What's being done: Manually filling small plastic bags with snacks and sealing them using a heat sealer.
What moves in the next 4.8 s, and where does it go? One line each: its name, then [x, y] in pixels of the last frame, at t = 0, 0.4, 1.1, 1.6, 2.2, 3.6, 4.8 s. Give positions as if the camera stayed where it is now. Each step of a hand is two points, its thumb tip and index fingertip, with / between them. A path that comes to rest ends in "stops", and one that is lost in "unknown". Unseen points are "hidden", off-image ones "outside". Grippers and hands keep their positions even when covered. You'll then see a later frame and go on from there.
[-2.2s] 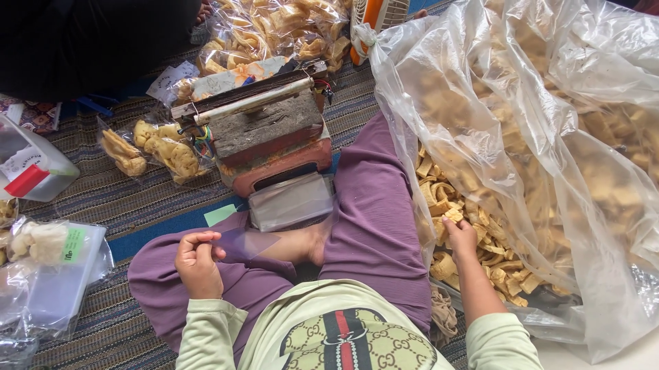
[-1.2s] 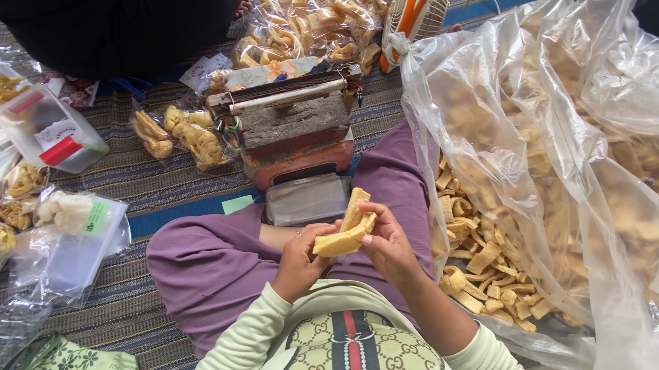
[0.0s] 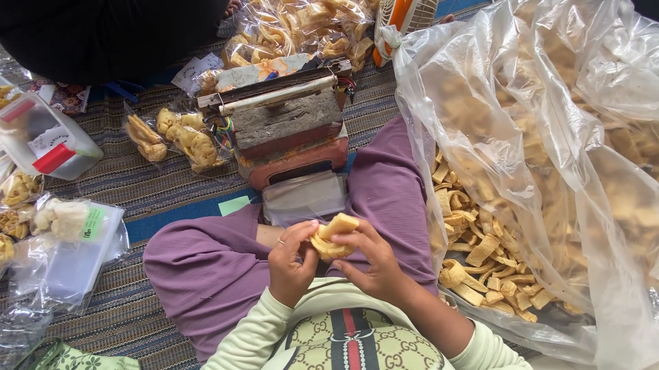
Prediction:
small clear plastic bag: [321, 247] [320, 245] [323, 248] [324, 244] [333, 262] [318, 244] [350, 253]
bunch of long yellow crackers: [334, 237] [333, 241] [328, 240] [326, 235] [331, 273] [320, 251] [337, 256]
left hand: [312, 248]/[316, 227] [302, 239]/[310, 225] [323, 263]/[330, 225] [321, 255]/[322, 219] [327, 286]/[325, 213] [314, 263]/[321, 236] [336, 272]/[342, 235]
right hand: [337, 264]/[334, 239] [343, 263]/[339, 247] [340, 252]/[335, 239] [343, 261]/[330, 243] [347, 261]/[352, 262] [441, 250]/[448, 238] [405, 236]/[398, 229]

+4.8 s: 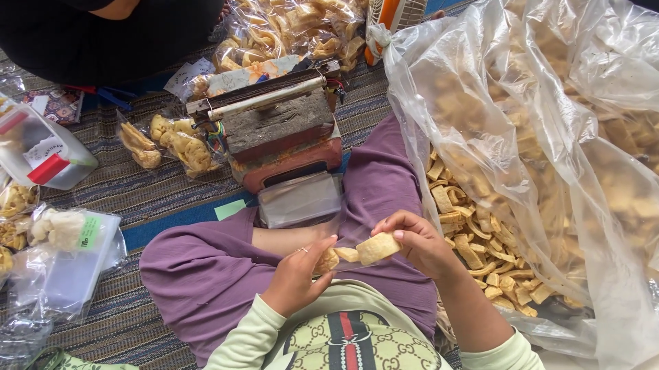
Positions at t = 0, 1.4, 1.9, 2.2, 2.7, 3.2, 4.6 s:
small clear plastic bag: [343, 256] [343, 268] [349, 241] [341, 220] [327, 226] [327, 235] [329, 237]
bunch of long yellow crackers: [331, 259] [329, 273] [334, 251] [333, 233] [325, 241] [324, 256] [326, 260]
curled yellow cracker: [378, 248] [360, 254] [360, 221] [353, 197] [331, 192] [331, 217] [329, 229]
left hand: [329, 275]/[334, 238] [332, 290]/[338, 252] [333, 270]/[336, 227] [334, 253]/[337, 210] [328, 235]/[317, 194] [325, 241]/[328, 206] [325, 228]/[326, 197]
right hand: [397, 236]/[390, 230] [370, 262]/[377, 250] [370, 222]/[384, 225] [369, 194]/[385, 196] [351, 198]/[353, 184] [350, 220]/[359, 220] [353, 220]/[350, 217]

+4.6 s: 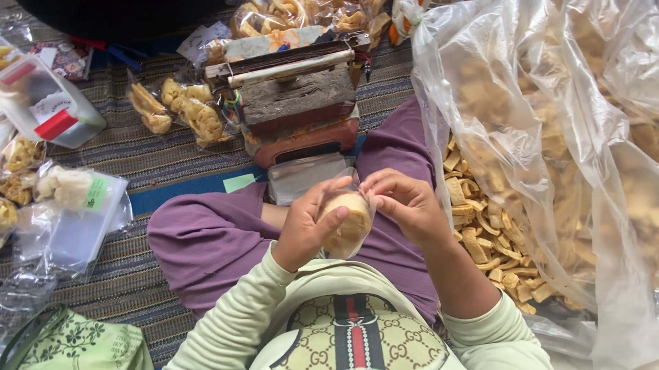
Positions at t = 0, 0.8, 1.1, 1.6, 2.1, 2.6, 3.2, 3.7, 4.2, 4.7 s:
small clear plastic bag: [347, 218] [340, 211] [335, 228] [329, 177] [313, 124] [314, 125] [309, 153] [311, 221] [300, 237] [334, 287]
bunch of long yellow crackers: [343, 241] [338, 239] [336, 239] [326, 180] [319, 138] [320, 139] [307, 167] hidden hidden hidden
curled yellow cracker: [348, 210] [343, 207] [336, 217] [330, 173] [310, 107] [311, 110] [309, 142] [305, 181] [299, 234] [348, 279]
left hand: [346, 208]/[348, 176] [318, 210]/[320, 211] [303, 202]/[306, 196] [305, 169]/[303, 170] [279, 96]/[280, 98] [280, 97]/[280, 99] [292, 140]/[294, 140] [310, 203]/[309, 203] [237, 235]/[234, 228] [342, 309]/[336, 271]
right hand: [373, 202]/[370, 199] [374, 201]/[378, 206] [373, 204]/[371, 206] [349, 166]/[349, 162] [329, 80]/[332, 83] [331, 83]/[333, 83] [321, 121]/[324, 103] [310, 205]/[304, 195] [323, 276]/[316, 217] [330, 264]/[319, 247]

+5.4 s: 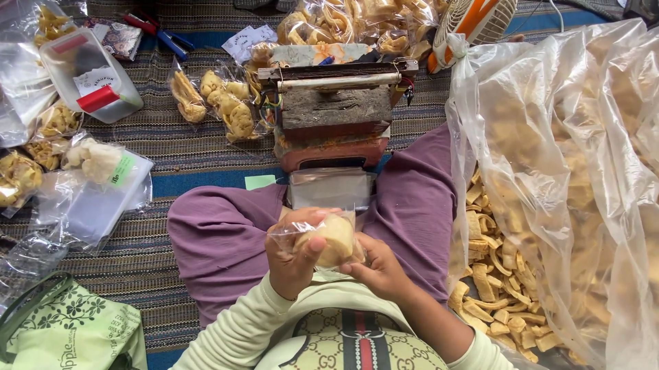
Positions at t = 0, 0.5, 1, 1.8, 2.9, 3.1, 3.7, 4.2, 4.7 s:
small clear plastic bag: hidden [337, 192] [335, 192] [334, 193] [338, 195] [339, 195] [332, 206] [322, 226] [349, 232]
bunch of curved yellow crackers: hidden hidden hidden hidden hidden hidden [501, 269] [530, 257] [456, 247]
left hand: [323, 241]/[322, 217] [329, 188]/[323, 181] [318, 210]/[308, 184] [308, 192]/[305, 185] [306, 196]/[312, 189] [302, 208]/[312, 191] [294, 211]/[300, 194] [284, 204]/[293, 200] [332, 223]/[349, 226]
right hand: [341, 270]/[338, 254] [441, 180]/[432, 146] [484, 290]/[510, 284] [490, 295]/[518, 286] [474, 292]/[500, 280] [476, 290]/[500, 281] [475, 289]/[495, 276] [515, 273]/[528, 264] [459, 276]/[459, 259]

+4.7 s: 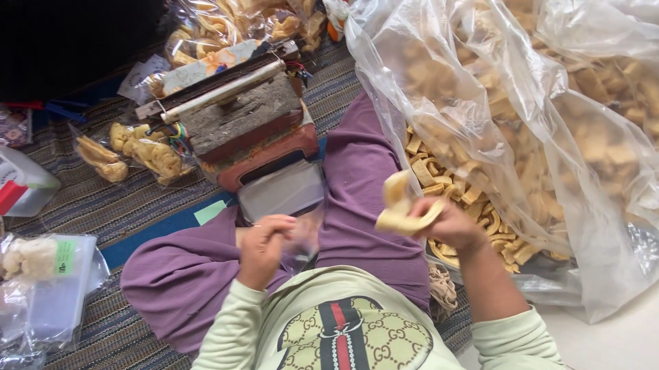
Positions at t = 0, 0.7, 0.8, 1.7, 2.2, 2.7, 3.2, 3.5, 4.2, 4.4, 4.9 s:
small clear plastic bag: [299, 234] [300, 234] [299, 234] [297, 230] [315, 244] [341, 249] [322, 235] [330, 244] [323, 232] [314, 225] [338, 208]
bunch of curved yellow crackers: [406, 209] [336, 223] [336, 223] [326, 225] [313, 247] [336, 256] [321, 245] [329, 254] [324, 241] [315, 233] [330, 217]
long wavy yellow cracker: hidden hidden hidden hidden hidden hidden hidden hidden [458, 189] [468, 170] [390, 161]
left hand: [280, 232]/[295, 229] [301, 224]/[307, 220] [295, 224]/[307, 228] [330, 246]/[333, 219] [338, 258]/[322, 210] [331, 272]/[338, 234] [327, 260]/[325, 227] [332, 267]/[334, 245] [330, 263]/[326, 227] [323, 253]/[314, 215] [325, 246]/[327, 194]
right hand: [416, 234]/[411, 218] [351, 239]/[347, 225] [351, 240]/[349, 226] [331, 242]/[331, 216] [334, 249]/[335, 248] [431, 190]/[431, 189] [440, 238]/[449, 215] [437, 233]/[445, 216] [449, 205]/[457, 199] [472, 176]/[473, 166] [405, 150]/[392, 155]

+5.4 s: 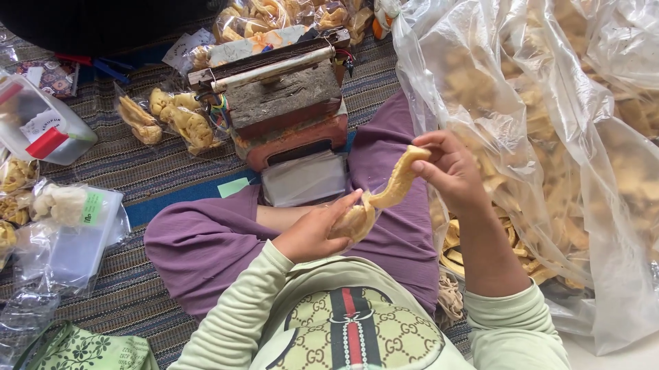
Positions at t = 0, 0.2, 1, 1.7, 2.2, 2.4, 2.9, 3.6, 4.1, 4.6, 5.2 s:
small clear plastic bag: [366, 211] [360, 209] [342, 243] [334, 241] [334, 249] [341, 247] [340, 248] [337, 251] [333, 222] [326, 212] [327, 204]
bunch of curved yellow crackers: [355, 221] [350, 225] [339, 259] [332, 256] [335, 267] [346, 267] [343, 268] [337, 269] [339, 234] [337, 221] [333, 204]
long wavy yellow cracker: [399, 179] [391, 175] [355, 211] [343, 211] [335, 232] [340, 238] [339, 238] [338, 239] [322, 223] [317, 215] [316, 200]
left hand: [348, 245]/[361, 190] [349, 242]/[357, 187] [354, 233]/[355, 208] [342, 228]/[344, 200] [346, 246]/[343, 208] [353, 253]/[348, 228] [349, 268]/[349, 223] [349, 254]/[351, 214] [342, 247]/[334, 184] [337, 238]/[328, 180] [299, 202]/[298, 205]
right hand: [413, 163]/[416, 137] [406, 158]/[408, 140] [372, 201]/[367, 188] [360, 195]/[357, 189] [343, 225]/[339, 210] [347, 229]/[340, 221] [354, 236]/[342, 216] [347, 228]/[347, 227] [402, 161]/[399, 152] [368, 178]/[356, 183] [360, 196]/[362, 200]

